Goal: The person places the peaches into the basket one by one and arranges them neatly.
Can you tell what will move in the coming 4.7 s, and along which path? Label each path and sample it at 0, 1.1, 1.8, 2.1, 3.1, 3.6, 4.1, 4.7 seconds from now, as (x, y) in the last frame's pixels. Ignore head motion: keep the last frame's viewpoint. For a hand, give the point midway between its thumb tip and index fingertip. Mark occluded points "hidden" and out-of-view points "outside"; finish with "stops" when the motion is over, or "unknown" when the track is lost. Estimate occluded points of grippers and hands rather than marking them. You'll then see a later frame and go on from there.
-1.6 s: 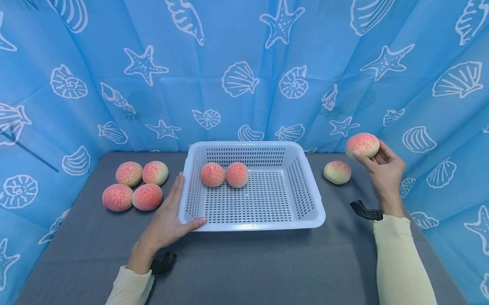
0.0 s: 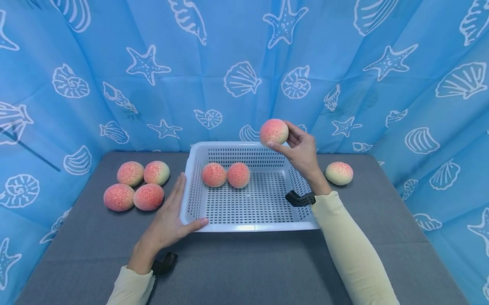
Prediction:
pink and yellow peach: (274, 133) (262, 163) (261, 169) (261, 172) stops
right hand: (281, 132) (263, 163) (262, 169) (263, 172) (266, 179) (266, 177) (274, 158) (299, 153)

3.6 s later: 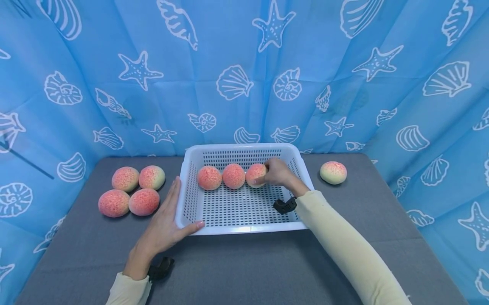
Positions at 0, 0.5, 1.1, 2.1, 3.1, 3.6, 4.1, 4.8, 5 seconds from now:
right hand: (261, 179) (268, 159) (292, 153) (315, 156) (345, 157) (348, 165) (342, 171) stops

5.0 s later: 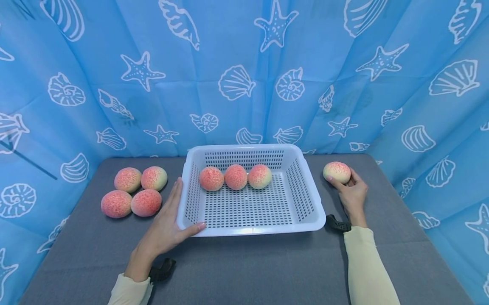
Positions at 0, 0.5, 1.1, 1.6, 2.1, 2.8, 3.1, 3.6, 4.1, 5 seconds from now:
pale yellow and pink peach: (337, 173) (343, 161) (344, 152) (335, 152) (312, 156) (266, 174) (250, 180) (235, 192) (221, 184) (210, 205)
right hand: (344, 171) (349, 160) (351, 151) (341, 152) (319, 156) (273, 173) (255, 180) (239, 191) (224, 185) (213, 203)

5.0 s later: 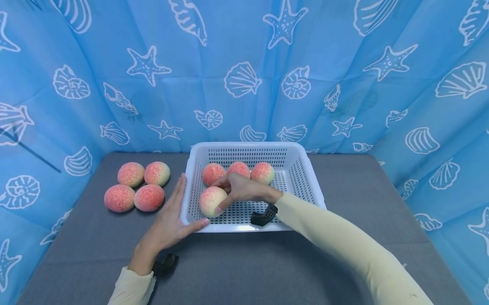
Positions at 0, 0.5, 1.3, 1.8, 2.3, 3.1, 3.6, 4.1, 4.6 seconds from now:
pale yellow and pink peach: (214, 202) (213, 207) (213, 210) stops
right hand: (216, 200) (217, 205) (216, 210) (217, 205) (237, 184) (315, 182) (317, 197) (314, 200) (314, 200)

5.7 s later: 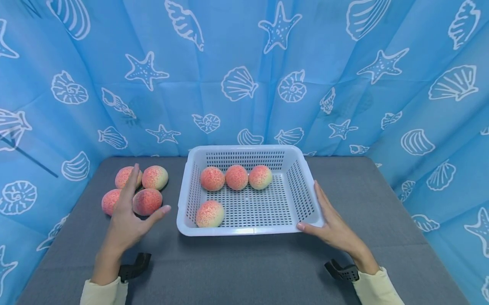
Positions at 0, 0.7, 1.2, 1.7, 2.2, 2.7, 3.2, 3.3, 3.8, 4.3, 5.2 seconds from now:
pink peach: (115, 202) (115, 202) (115, 202) (117, 202) (115, 201) (122, 181) (200, 186) (213, 190) (239, 206) (241, 212) (245, 212)
left hand: (158, 188) (102, 187) (103, 200) (116, 202) (115, 200) (125, 182) (201, 183) (214, 188) (247, 203) (249, 211) (248, 209)

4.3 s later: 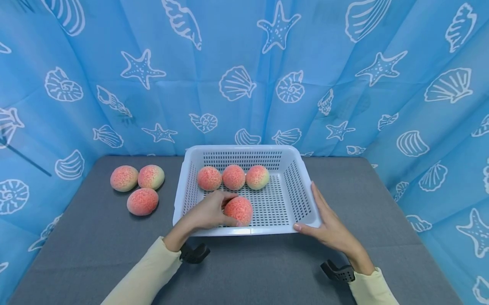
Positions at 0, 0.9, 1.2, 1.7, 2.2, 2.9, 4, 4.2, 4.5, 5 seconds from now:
pink peach: (143, 202) (143, 202) (143, 202) (143, 202) (143, 202) (143, 201) (137, 191) (136, 187) (136, 182) (160, 185)
left hand: (246, 211) (245, 209) (239, 204) (220, 198) (172, 184) (142, 195) (140, 191) (140, 186) (142, 182) (166, 183)

